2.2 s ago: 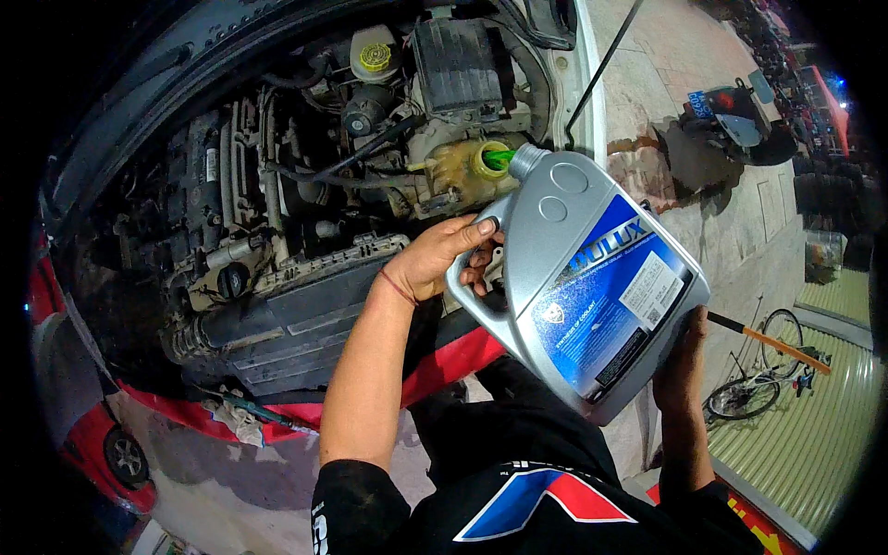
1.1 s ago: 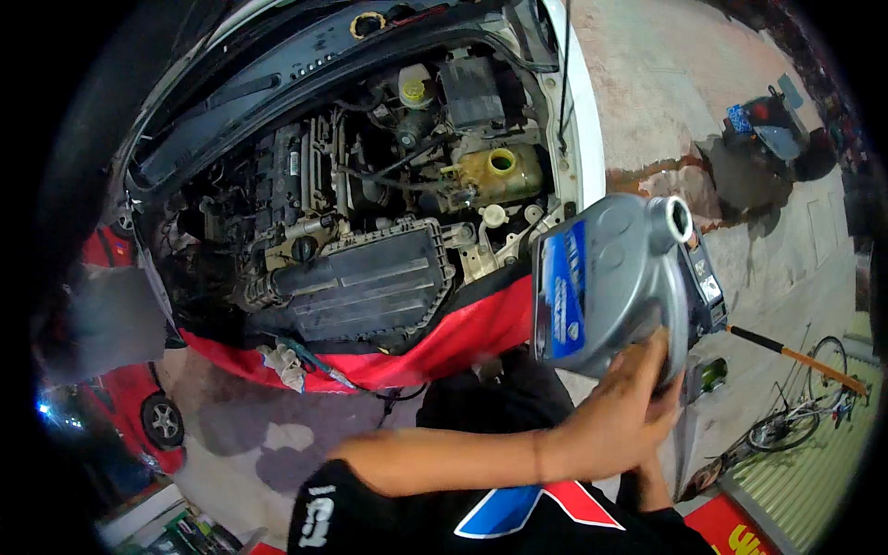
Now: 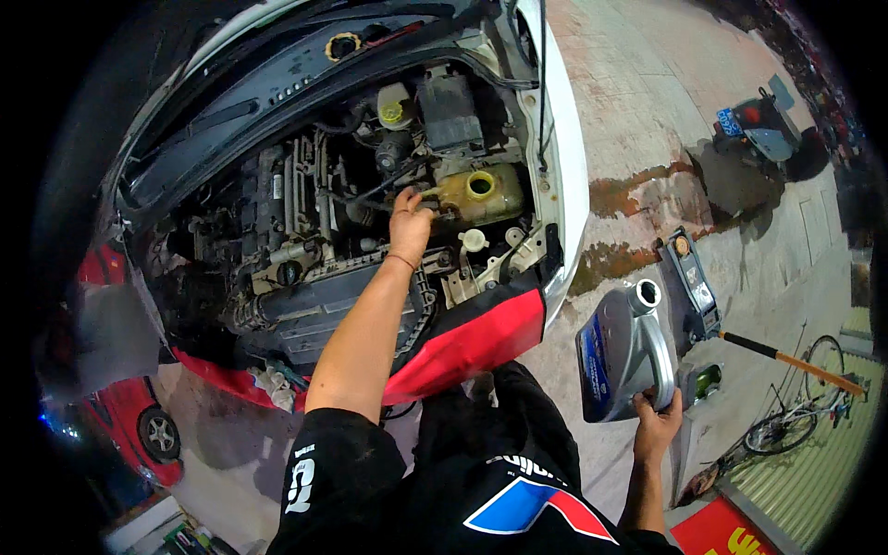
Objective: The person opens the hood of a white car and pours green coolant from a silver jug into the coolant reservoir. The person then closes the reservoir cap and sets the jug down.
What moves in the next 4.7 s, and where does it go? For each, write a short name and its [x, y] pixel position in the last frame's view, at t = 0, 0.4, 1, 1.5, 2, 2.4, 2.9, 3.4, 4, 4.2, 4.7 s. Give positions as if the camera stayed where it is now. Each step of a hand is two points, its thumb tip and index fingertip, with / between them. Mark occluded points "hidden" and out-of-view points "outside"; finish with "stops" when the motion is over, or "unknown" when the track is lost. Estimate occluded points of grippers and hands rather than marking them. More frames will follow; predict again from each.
silver coolant jug with blue label: [623, 355] [618, 365] [619, 362] [613, 332] [583, 292] [570, 274] [567, 261] [566, 251] [566, 247] stops
left hand: [428, 214]/[411, 187] [435, 208]/[416, 186] [433, 211]/[417, 183] [433, 208]/[418, 179] [442, 202]/[429, 175] [442, 199]/[427, 175] [443, 196]/[429, 176] [448, 189]/[438, 173] [445, 186]/[438, 176] stops
right hand: [640, 399]/[652, 393] [641, 396]/[652, 394] [647, 390]/[660, 381] [662, 322]/[678, 282] [600, 233]/[599, 195] [568, 203]/[560, 167] [542, 186]/[536, 157] [535, 176]/[527, 149] [527, 171]/[520, 147] stops

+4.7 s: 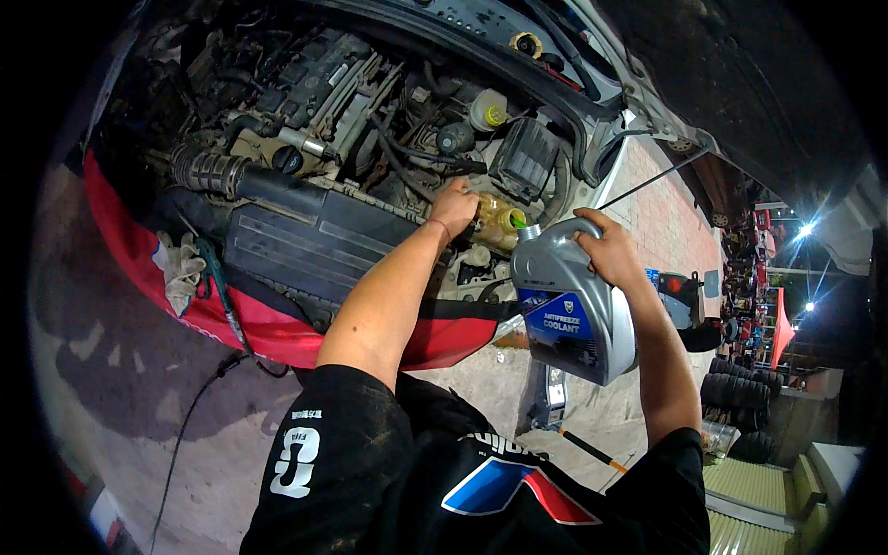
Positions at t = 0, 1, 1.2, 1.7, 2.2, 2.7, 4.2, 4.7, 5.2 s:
silver coolant jug with blue label: [573, 300] [580, 300] [583, 302] [582, 300] [581, 297] [583, 298] [569, 309] [545, 388] [549, 379]
left hand: [473, 191]/[469, 184] [472, 195]/[467, 179] [474, 195]/[469, 183] [474, 194]/[468, 183] [472, 192]/[468, 183] [476, 186]/[472, 185] [467, 187]/[465, 185] [449, 187]/[446, 176] [436, 208]/[446, 176]
right hand: [581, 236]/[577, 216] [584, 235]/[580, 215] [587, 238]/[583, 216] [585, 236]/[581, 215] [582, 233]/[579, 212] [584, 232]/[579, 213] [603, 268]/[609, 244] [571, 403]/[588, 386] [570, 386]/[588, 365]

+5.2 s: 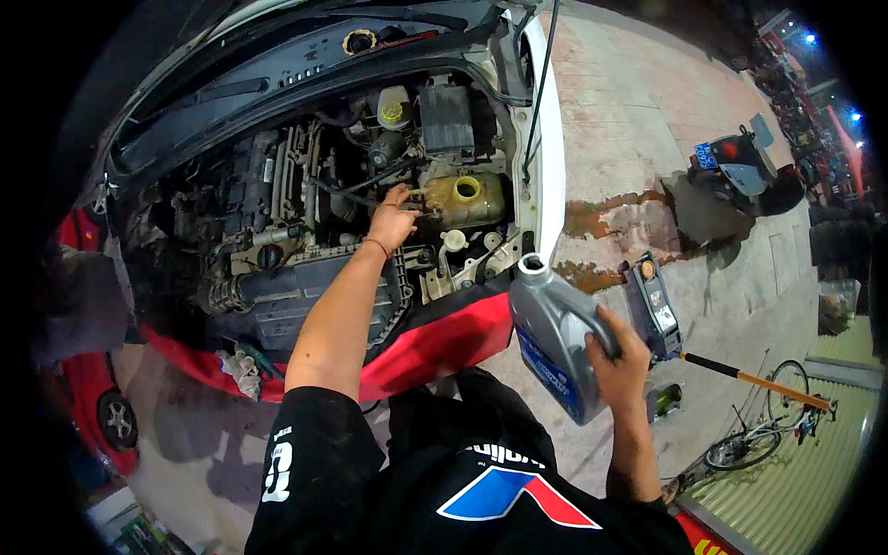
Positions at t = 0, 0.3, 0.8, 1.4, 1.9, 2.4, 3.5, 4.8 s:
silver coolant jug with blue label: [561, 340] [561, 298] [551, 249] [546, 234] [547, 228] [550, 225] [552, 210] [546, 217]
left hand: [408, 217]/[404, 184] [426, 210]/[414, 182] [426, 199]/[418, 178] [434, 196]/[430, 178] [431, 195]/[431, 180] [432, 196]/[427, 174] [438, 195]/[434, 177] [429, 198]/[430, 187]
right hand: [592, 338]/[601, 308] [580, 254]/[580, 219] [536, 180]/[529, 154] [516, 167]/[508, 148] [509, 163]/[501, 145] [506, 160]/[497, 142] [498, 154]/[483, 136] [502, 161]/[487, 141]

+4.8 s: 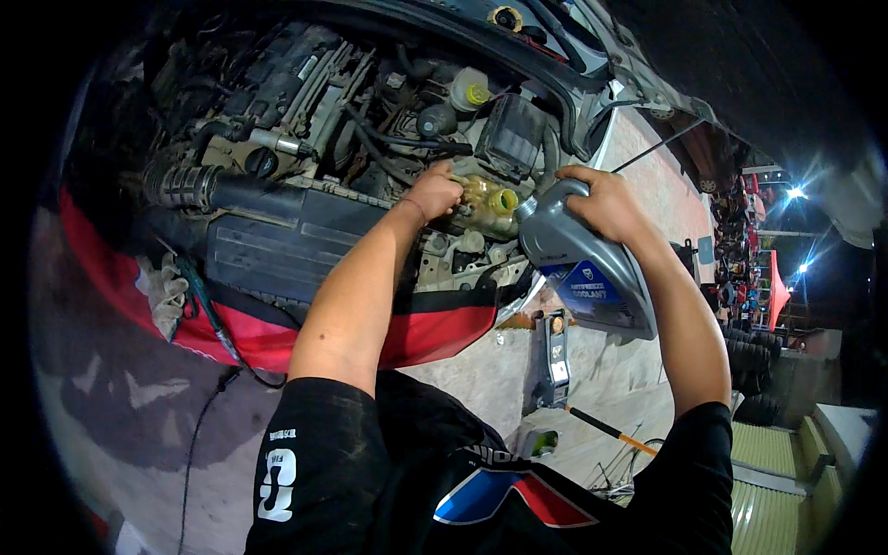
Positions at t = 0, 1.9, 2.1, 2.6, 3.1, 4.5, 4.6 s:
silver coolant jug with blue label: [587, 261] [526, 398] [459, 441] [388, 472] [386, 470] hidden hidden
left hand: [459, 189]/[459, 179] [435, 178]/[436, 165] [438, 161]/[435, 147] unknown
right hand: [577, 200]/[565, 175] [532, 452]/[534, 455] [460, 466]/[458, 471] [371, 477]/[368, 482] [369, 477]/[364, 485] [359, 111]/[363, 92] [390, 86]/[398, 68]

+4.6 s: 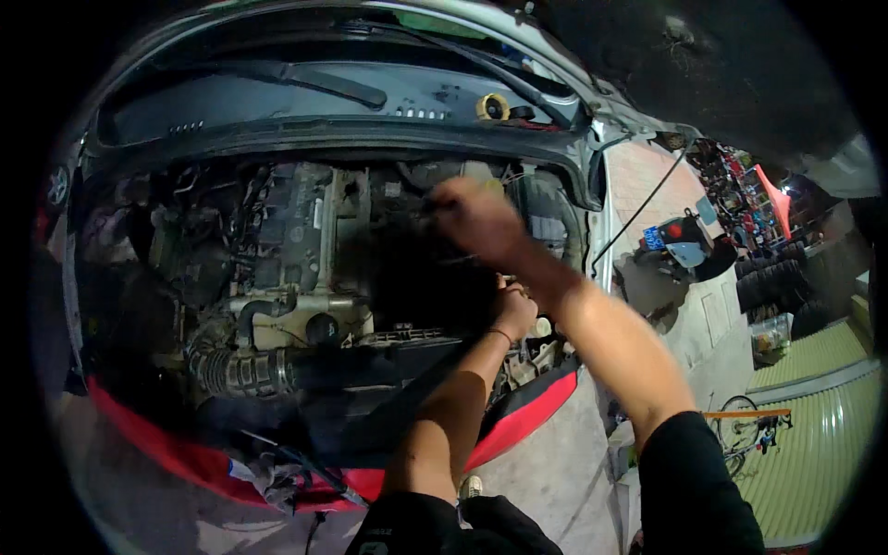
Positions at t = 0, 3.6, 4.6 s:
left hand: [536, 309]/[533, 313] [509, 298]/[504, 295] [512, 318]/[517, 324]
right hand: [450, 230]/[449, 209] [523, 520]/[518, 523] [578, 294]/[580, 285]

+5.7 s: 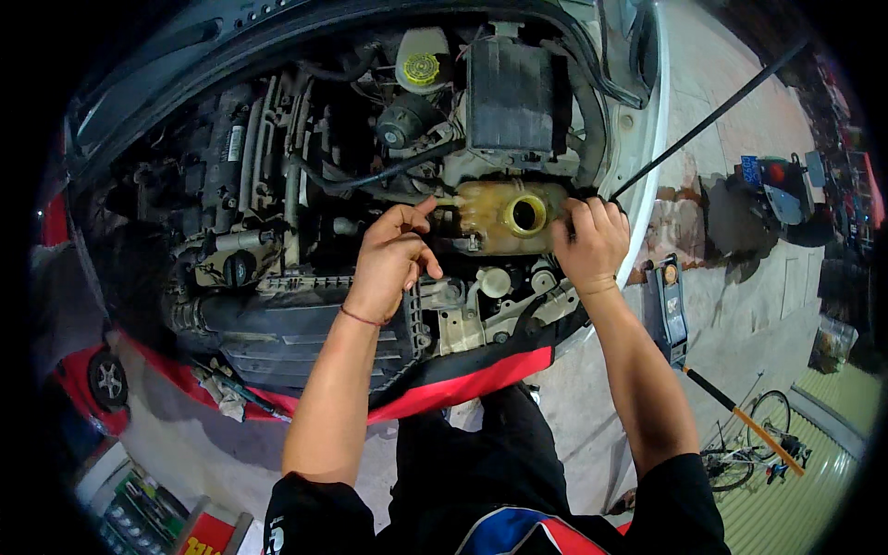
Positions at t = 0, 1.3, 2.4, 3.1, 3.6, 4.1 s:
dirty white work gloves: [223, 394] [223, 394] [223, 394] [223, 394] [205, 372] [315, 489]
left hand: [415, 247]/[423, 229] [414, 244]/[403, 215] [376, 443]/[367, 422] [306, 462]/[273, 452] [220, 382]/[206, 361] [302, 483]/[293, 467]
right hand: [562, 219]/[568, 206] [569, 216]/[572, 206] [565, 206]/[573, 194] [518, 401]/[517, 393] [504, 524]/[507, 517] [350, 501]/[341, 493]

